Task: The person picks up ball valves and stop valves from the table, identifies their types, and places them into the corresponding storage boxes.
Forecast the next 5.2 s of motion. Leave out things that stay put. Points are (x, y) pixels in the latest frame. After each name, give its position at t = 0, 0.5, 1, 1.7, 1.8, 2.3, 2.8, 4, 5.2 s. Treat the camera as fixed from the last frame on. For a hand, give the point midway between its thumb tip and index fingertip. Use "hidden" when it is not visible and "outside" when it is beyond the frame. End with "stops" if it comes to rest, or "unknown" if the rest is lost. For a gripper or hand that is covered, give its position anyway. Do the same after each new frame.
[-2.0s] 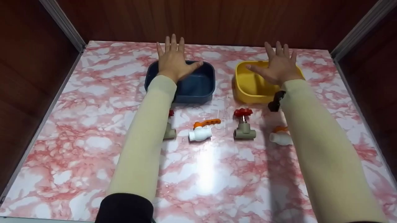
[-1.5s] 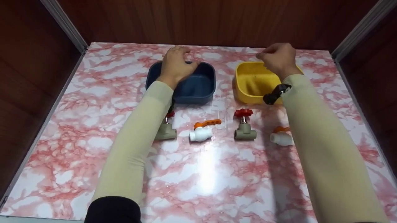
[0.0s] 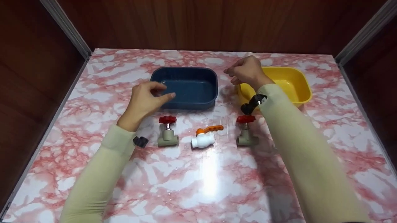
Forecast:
grey-green stop valve with red handwheel: (167, 133) (167, 133) (167, 133) (169, 132) (168, 132) (169, 132) (171, 131) (169, 114) (174, 75)
left hand: (173, 90) (164, 106) (163, 123) (171, 129) (172, 129) (174, 133) (178, 134) (178, 116) (184, 77)
right hand: (228, 70) (220, 71) (203, 81) stops

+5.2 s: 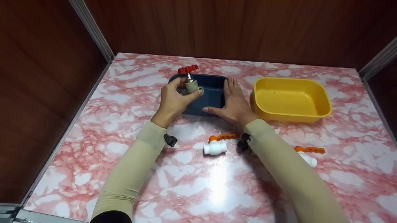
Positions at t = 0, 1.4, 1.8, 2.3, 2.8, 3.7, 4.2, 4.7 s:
grey-green stop valve with red handwheel: (191, 82) (187, 76) (188, 80) (189, 88) (189, 92) stops
left hand: (200, 84) (196, 77) (195, 81) (195, 90) (195, 96) (181, 73) (183, 87) unknown

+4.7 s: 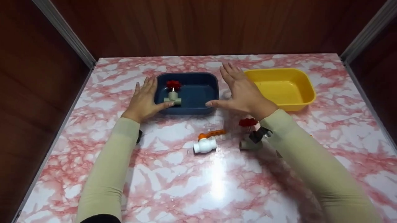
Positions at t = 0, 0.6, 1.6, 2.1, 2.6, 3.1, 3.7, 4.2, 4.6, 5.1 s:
grey-green stop valve with red handwheel: (249, 136) (249, 136) (249, 136) (249, 136) (249, 136) (249, 136) (249, 136) (247, 136) (247, 135) (243, 124)
right hand: (216, 83) (226, 88) (244, 115) (251, 122) (259, 140) (251, 142) (247, 142) (248, 142) (246, 140) (242, 129)

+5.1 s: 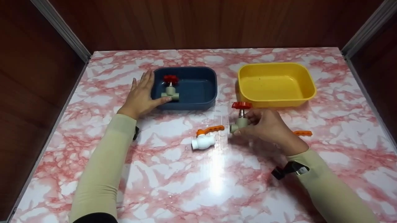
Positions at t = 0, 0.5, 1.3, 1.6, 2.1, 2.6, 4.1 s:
grey-green stop valve with red handwheel: (242, 120) (233, 108) (213, 87) (208, 85) (202, 80) (197, 78) (191, 85)
right hand: (241, 125) (234, 113) (213, 93) (209, 90) (202, 84) (198, 83) (194, 92)

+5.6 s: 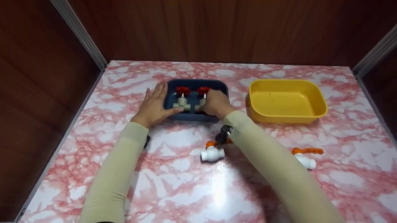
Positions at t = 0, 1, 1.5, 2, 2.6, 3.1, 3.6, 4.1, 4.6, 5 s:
white ball valve with orange lever: (212, 152) (212, 152) (212, 152) (212, 152) (212, 152) (215, 150) (215, 150) (215, 148) (215, 149) (218, 144)
left hand: (178, 93) (177, 94) (182, 94) (204, 129) (218, 149) (219, 153) (219, 151) (220, 148) (221, 149) (222, 144)
right hand: (204, 107) (209, 97) (231, 89) (284, 84) (309, 97) (315, 97) stops

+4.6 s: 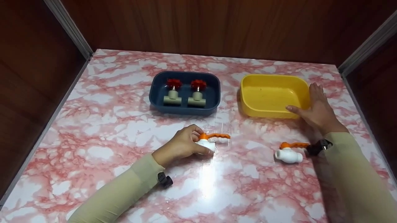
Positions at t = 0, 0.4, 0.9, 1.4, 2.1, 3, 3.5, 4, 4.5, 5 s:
white ball valve with orange lever: (207, 142) (209, 138) (220, 129) (227, 122) (242, 105) (253, 92) (259, 91) (266, 92) (269, 97) (269, 99)
left hand: (212, 142) (214, 138) (225, 129) (234, 121) (247, 104) (257, 89) (264, 87) (270, 88) (272, 95) (269, 99)

